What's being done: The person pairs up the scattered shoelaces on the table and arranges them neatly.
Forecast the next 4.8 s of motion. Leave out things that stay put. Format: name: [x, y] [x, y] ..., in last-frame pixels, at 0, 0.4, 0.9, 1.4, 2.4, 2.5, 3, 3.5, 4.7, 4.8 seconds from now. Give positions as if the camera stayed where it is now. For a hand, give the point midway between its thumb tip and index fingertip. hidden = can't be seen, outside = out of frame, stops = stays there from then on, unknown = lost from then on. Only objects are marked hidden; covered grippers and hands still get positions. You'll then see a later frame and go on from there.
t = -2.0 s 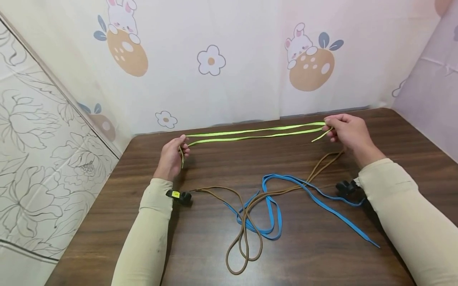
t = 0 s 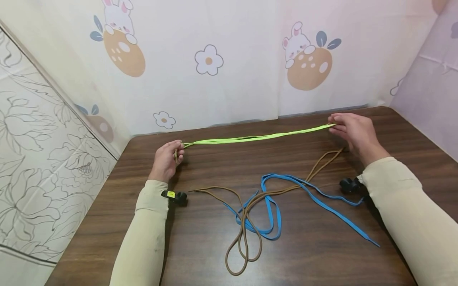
left hand: [186, 141] [187, 142] [186, 142] [184, 141] [177, 141] [177, 141] [176, 140] [176, 141] [193, 139] [196, 140]
right hand: [341, 115] [343, 115] [338, 114] [338, 115] [344, 112] [344, 111] [350, 111] [349, 115] [319, 124] [317, 126]

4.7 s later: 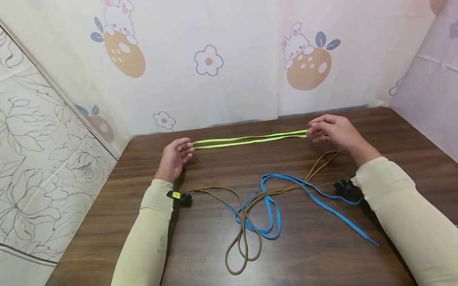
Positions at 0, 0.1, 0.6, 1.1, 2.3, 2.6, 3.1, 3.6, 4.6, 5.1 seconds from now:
blue flat shoelace: [265, 191] [265, 191] [265, 191] [265, 191] [266, 190] [265, 190] [264, 184] [263, 174] [264, 159] [267, 153]
left hand: [193, 139] [196, 140] [202, 140] [205, 141] [213, 143] [218, 144] [227, 146] [235, 149] [271, 173] [267, 174]
right hand: [319, 124] [317, 126] [301, 136] [291, 154] [302, 175] [300, 175] [293, 168] [285, 161] [279, 149] [287, 137]

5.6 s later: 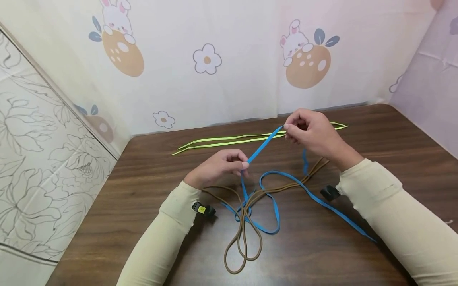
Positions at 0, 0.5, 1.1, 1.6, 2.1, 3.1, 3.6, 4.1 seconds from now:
blue flat shoelace: [263, 145] [261, 141] [258, 136] [256, 135] [255, 133] stops
left hand: [255, 167] [244, 161] [231, 153] [219, 148] [216, 144] [209, 143] [207, 143] [203, 143]
right hand: [294, 128] [297, 125] [301, 122] [303, 121] [306, 121] [308, 117] [314, 112] [317, 112]

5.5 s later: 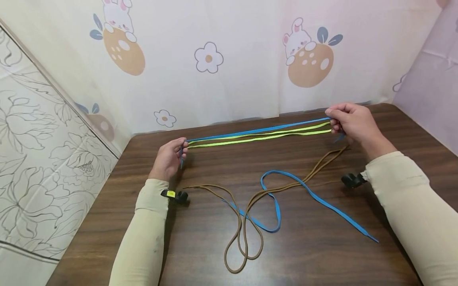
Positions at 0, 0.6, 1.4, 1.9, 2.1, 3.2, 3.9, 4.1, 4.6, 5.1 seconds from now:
blue flat shoelace: [258, 131] [258, 132] [258, 136] [259, 139] [260, 136] [260, 139] stops
right hand: [335, 112] [337, 113] [339, 115] [339, 117] [340, 118] [349, 115] [351, 115] [352, 115] [357, 112] [356, 112]

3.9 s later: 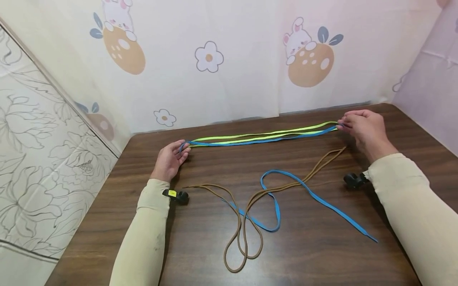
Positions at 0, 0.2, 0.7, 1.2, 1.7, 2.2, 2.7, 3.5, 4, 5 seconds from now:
left hand: [188, 141] [188, 142] [187, 143] [186, 143] [184, 141] [176, 137] [178, 137] stops
right hand: [351, 115] [352, 114] [357, 112] [356, 112] [353, 112] [345, 113] [334, 115] [304, 134] [293, 151] [289, 172]

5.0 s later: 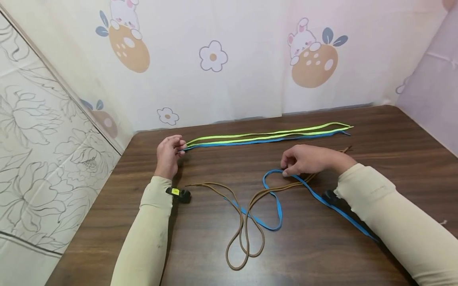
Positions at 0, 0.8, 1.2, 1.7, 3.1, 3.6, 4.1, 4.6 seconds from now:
blue flat shoelace: [279, 170] [280, 170] [278, 166] [276, 157] [269, 154] [268, 152] [268, 153] [270, 149]
left hand: [185, 137] [186, 137] [187, 137] [201, 135] [263, 160] [267, 160] [272, 166] [264, 163]
right hand: [291, 173] [296, 173] [292, 169] [287, 160] [279, 156] [279, 154] [278, 154] [283, 150]

